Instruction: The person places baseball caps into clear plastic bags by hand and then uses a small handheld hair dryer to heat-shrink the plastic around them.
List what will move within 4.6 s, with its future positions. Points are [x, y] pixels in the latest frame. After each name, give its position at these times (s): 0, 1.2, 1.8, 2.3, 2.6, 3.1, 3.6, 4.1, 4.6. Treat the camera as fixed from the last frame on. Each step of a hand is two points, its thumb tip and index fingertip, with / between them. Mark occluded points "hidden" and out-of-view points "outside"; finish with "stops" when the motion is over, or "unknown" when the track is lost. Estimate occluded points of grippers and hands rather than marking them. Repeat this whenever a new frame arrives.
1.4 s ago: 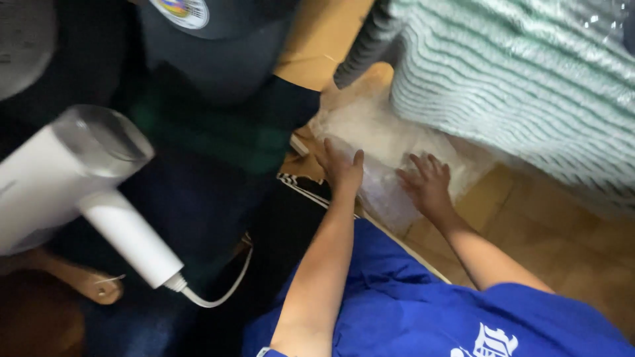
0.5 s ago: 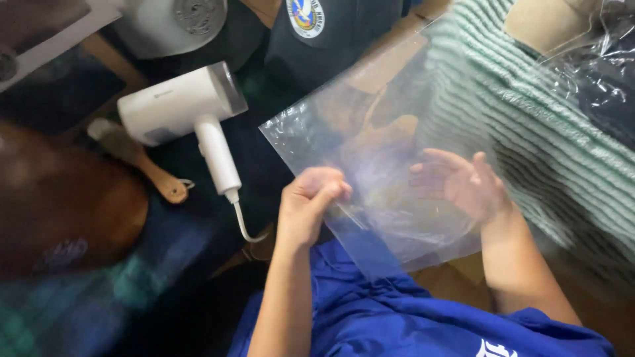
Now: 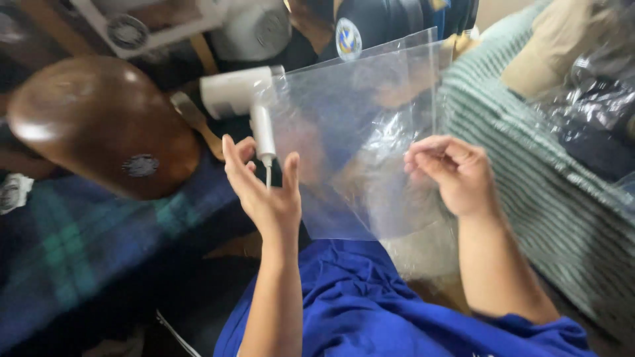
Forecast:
clear plastic bag: [357, 144] [338, 159] [313, 122] [190, 154] [199, 169] [166, 158] [138, 224] [81, 231] [248, 105]
left hand: [300, 153]/[223, 138] [111, 255]/[134, 223] [119, 259]/[122, 247] [114, 261]/[113, 251] [132, 284]/[176, 266] [209, 237]/[187, 207] [146, 218]/[152, 183] [17, 170]/outside [262, 143]/[266, 91]
right hand: [416, 157]/[414, 148] [555, 62]/[548, 60] outside [192, 59]/[181, 7] [109, 300]/[84, 244] [160, 216]/[148, 214] outside/[215, 345] [292, 333]/[291, 339] [309, 197]/[316, 195]

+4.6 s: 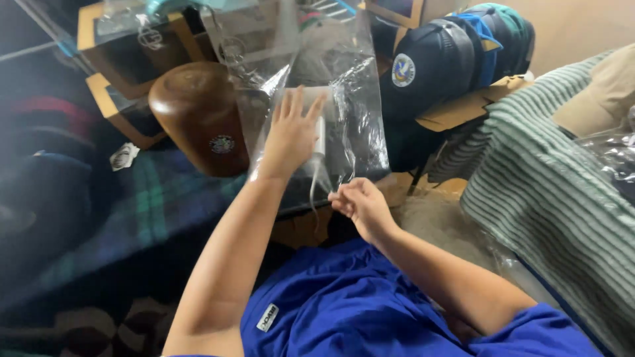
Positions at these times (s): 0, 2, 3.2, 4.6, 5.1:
clear plastic bag: [308, 104] [304, 161] [340, 63] [382, 87] [397, 100]
dark baseball cap with round emblem: [419, 71] [449, 162] [367, 87] [358, 94] [390, 82]
left hand: [313, 139]/[324, 95] [314, 86]/[330, 62] [413, 123]/[428, 103] [379, 172]/[345, 117] [353, 169]/[330, 122]
right hand: [346, 189]/[352, 188] [507, 197]/[534, 128] [413, 140]/[411, 127] [423, 139]/[414, 121] [456, 109]/[447, 108]

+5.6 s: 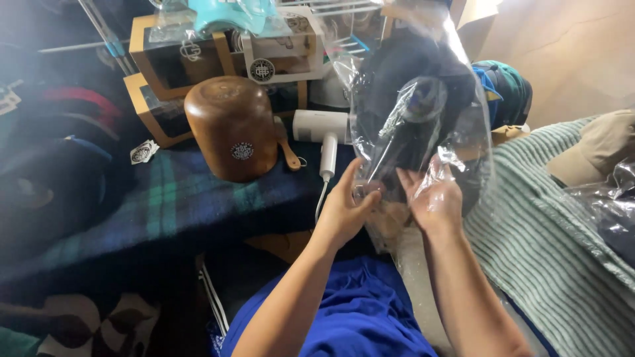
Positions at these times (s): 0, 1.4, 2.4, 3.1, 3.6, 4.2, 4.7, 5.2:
clear plastic bag: [417, 129] [386, 153] [358, 156] [356, 152] [349, 155] [274, 163] [307, 177] [315, 170]
dark baseball cap with round emblem: [412, 109] [391, 138] [358, 137] [345, 118] [344, 122] [248, 113] [302, 133] [311, 113]
left hand: [388, 195]/[365, 158] [355, 190]/[342, 166] [334, 209]/[345, 206] [346, 196]/[311, 164] [337, 200]/[315, 169] [250, 186]/[246, 167] [269, 188]/[274, 182] [247, 144]/[238, 126]
right hand: [445, 158]/[431, 155] [445, 165]/[429, 154] [424, 172]/[415, 168] [421, 149]/[405, 141] [413, 162]/[407, 150] [472, 183]/[441, 185] [383, 163]/[378, 160] [401, 144]/[395, 147]

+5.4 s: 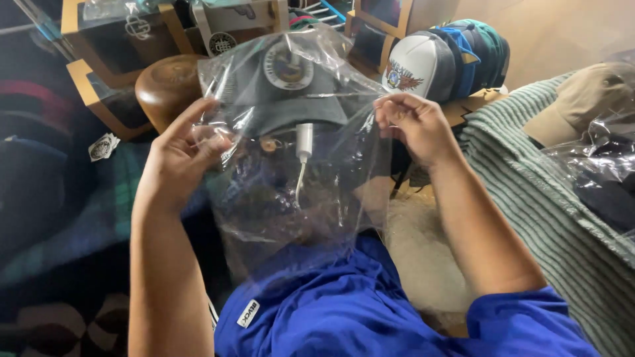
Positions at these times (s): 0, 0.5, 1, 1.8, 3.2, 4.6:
clear plastic bag: [293, 154] [295, 140] [274, 99] [180, 227] hidden hidden
dark baseball cap with round emblem: [283, 81] [280, 94] [283, 91] [178, 230] hidden hidden
left hand: [224, 141]/[210, 101] [190, 134]/[201, 140] [204, 171]/[197, 152] [143, 329]/[115, 322] outside [424, 246]/[427, 239]
right hand: [384, 103]/[379, 101] [382, 99]/[373, 99] [406, 121]/[388, 131] [269, 259]/[253, 236] [72, 348]/[68, 341] [453, 277]/[452, 272]

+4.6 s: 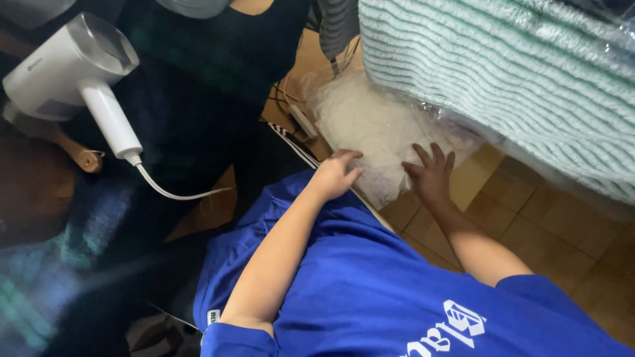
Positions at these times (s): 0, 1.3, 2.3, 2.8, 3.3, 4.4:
clear plastic bag: hidden [434, 140] [425, 128] [426, 145] [438, 172] [161, 73]
left hand: [360, 170]/[361, 155] [369, 156]/[357, 154] [368, 183]/[374, 158] [208, 160]/[259, 119] [256, 225]/[286, 170] outside
right hand: [404, 168]/[402, 162] [477, 147]/[455, 139] [457, 139]/[465, 118] [631, 101]/outside outside [290, 64]/[286, 90]

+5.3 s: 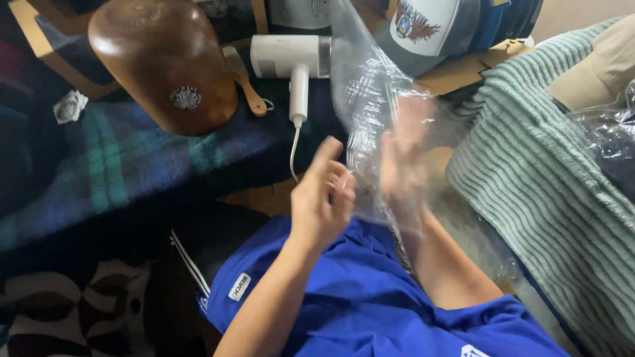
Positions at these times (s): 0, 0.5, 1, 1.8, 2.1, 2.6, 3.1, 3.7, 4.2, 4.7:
clear plastic bag: [387, 124] [444, 130] [402, 88] [388, 99] [356, 62] [333, 51] [317, 57] [349, 52] [344, 49] [345, 79]
left hand: [345, 176]/[335, 138] [378, 206]/[389, 191] [297, 133]/[315, 116] outside [237, 3]/outside [336, 109]/[350, 94] [337, 99]/[341, 91] [359, 121]/[369, 102] [352, 97]/[346, 86] [311, 40]/[300, 47]
right hand: [398, 159]/[421, 122] [404, 120]/[463, 70] [346, 172]/[419, 92] [366, 165]/[386, 101] [329, 107]/[342, 54] [307, 80]/[305, 46] [319, 72]/[321, 38] [345, 24]/outside [305, 80]/[307, 40] [378, 121]/[344, 97]

